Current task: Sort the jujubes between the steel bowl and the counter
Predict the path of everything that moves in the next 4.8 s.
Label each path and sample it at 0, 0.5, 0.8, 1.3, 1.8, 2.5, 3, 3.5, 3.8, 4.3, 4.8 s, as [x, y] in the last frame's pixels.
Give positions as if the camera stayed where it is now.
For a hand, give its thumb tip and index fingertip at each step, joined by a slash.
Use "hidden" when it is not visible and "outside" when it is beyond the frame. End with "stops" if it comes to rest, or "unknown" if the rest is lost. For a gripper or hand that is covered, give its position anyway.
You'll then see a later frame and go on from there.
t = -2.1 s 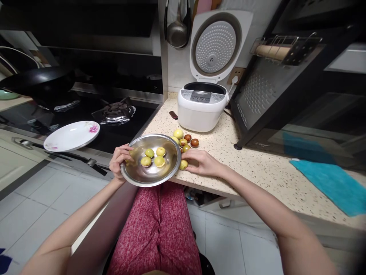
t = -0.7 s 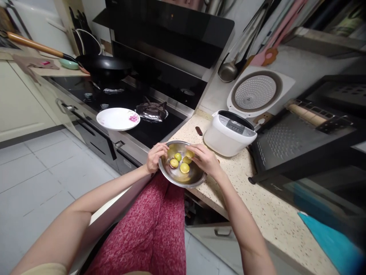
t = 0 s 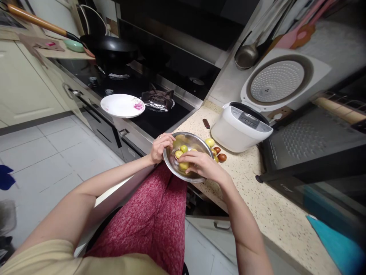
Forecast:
red-brown jujube: [222, 157] [222, 157] [222, 157] [222, 157] [222, 157] [224, 154] [210, 158] [198, 161] stops
right hand: [185, 168]/[176, 164] [184, 170]/[177, 166] [185, 167]/[178, 165] [223, 142]/[218, 143] [226, 155]/[222, 154] [223, 160]/[220, 153] [209, 164]/[206, 154] [197, 165]/[192, 160] [196, 165]/[191, 160] [226, 145]/[222, 147] [218, 152]/[214, 147]

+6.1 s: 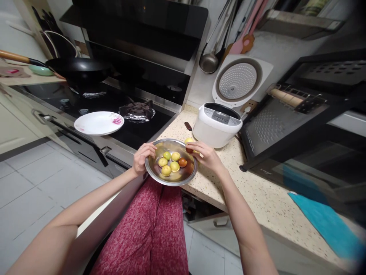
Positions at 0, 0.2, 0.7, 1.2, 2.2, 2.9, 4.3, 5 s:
small dark red jujube: [189, 150] [186, 155] [184, 155] stops
olive-green jujube: [199, 160] [199, 160] [199, 160] [199, 160] [199, 160] [199, 157] [171, 163] [171, 163]
right hand: [191, 152]/[183, 149] [187, 158]/[180, 152] [186, 159]/[179, 153] [184, 160]/[179, 161] [196, 156]/[200, 155] [198, 160]/[197, 156] [179, 163]/[176, 164] [201, 146]/[198, 146]

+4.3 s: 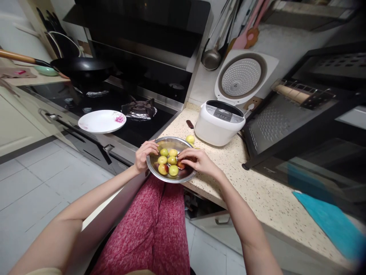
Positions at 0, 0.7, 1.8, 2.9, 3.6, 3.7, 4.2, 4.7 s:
steel bowl: [172, 160] [172, 160] [172, 160] [172, 159] [172, 159] [172, 159] [172, 159] [163, 156]
yellow-brown mottled jujube: [199, 151] [199, 151] [188, 161] [183, 168] stops
left hand: [144, 153]/[157, 157] [143, 152]/[156, 157] [144, 153]/[156, 157] [143, 153]/[156, 158] [144, 153]/[156, 157] [143, 152]/[156, 157] [143, 153]/[152, 159] [132, 147]/[151, 155]
right hand: [181, 161]/[177, 161] [202, 144]/[200, 144] [188, 167]/[183, 157] [194, 148]/[189, 148] [193, 151]/[187, 143] [193, 151]/[186, 143] [195, 154]/[194, 152] [192, 163]/[188, 157]

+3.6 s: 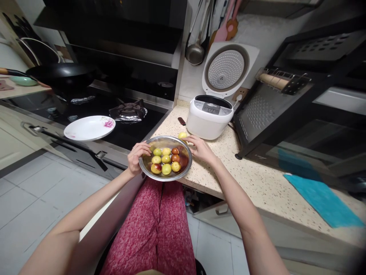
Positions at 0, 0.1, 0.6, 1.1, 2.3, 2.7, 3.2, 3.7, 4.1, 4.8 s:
steel bowl: [165, 158] [165, 158] [165, 158] [156, 156] [164, 158] stops
small red-speckled jujube: hidden hidden hidden [189, 154] [175, 151] [170, 156] [165, 160] [168, 161] stops
left hand: [135, 155]/[149, 158] [135, 155]/[149, 158] [134, 155]/[146, 161] [122, 150]/[144, 156] [134, 156]/[153, 151] stops
right hand: [186, 147]/[179, 140] [186, 147]/[179, 140] [188, 150]/[187, 148] [186, 159]/[182, 154] [177, 153]/[176, 148] [175, 158]/[172, 154] [174, 161]/[168, 160] [184, 143]/[179, 143] [188, 144]/[183, 141] [184, 147]/[179, 140]

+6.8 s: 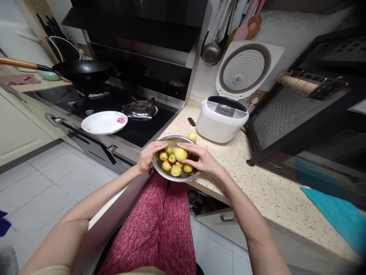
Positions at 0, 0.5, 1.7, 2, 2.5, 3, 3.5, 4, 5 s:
large pale yellow jujube: [192, 137] [192, 137] [191, 135] [191, 134] [195, 128] [178, 149] [174, 157] [174, 160] [175, 161]
right hand: [182, 161]/[176, 145] [183, 158]/[176, 148] [191, 141]/[187, 131] [192, 138]/[188, 132] [198, 134]/[191, 126] [182, 153]/[174, 146] [175, 165]/[171, 153] [175, 168]/[169, 156] [173, 171]/[167, 154]

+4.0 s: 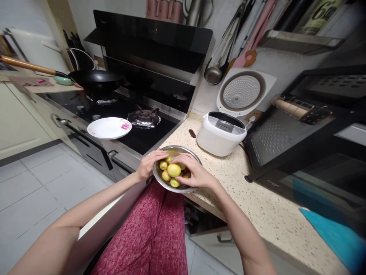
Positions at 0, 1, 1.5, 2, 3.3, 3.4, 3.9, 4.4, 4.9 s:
steel bowl: [177, 169] [177, 169] [177, 169] [177, 168] [197, 155] [195, 154] [198, 154] [210, 157] [213, 159]
left hand: [152, 165]/[167, 157] [151, 165]/[167, 157] [151, 165]/[167, 157] [150, 164]/[167, 157] [195, 170]/[191, 142] [193, 168]/[189, 141] [192, 168]/[188, 141] [199, 172]/[196, 145] [200, 173]/[196, 147]
right hand: [175, 178]/[170, 165] [173, 181]/[167, 163] [182, 161]/[179, 152] [194, 150]/[193, 151] [209, 146]/[216, 151] [208, 144]/[215, 148] [210, 144]/[218, 147] [225, 146]/[230, 150] [228, 144]/[230, 147]

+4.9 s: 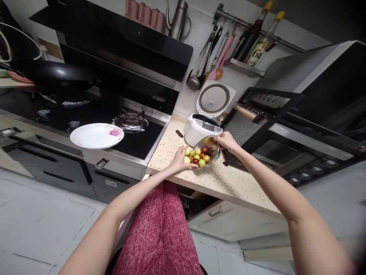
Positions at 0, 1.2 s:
steel bowl: [205, 154] [216, 155]
left hand: [197, 167]/[189, 145] [196, 172]/[199, 155]
right hand: [213, 140]/[216, 143] [226, 144]/[225, 147]

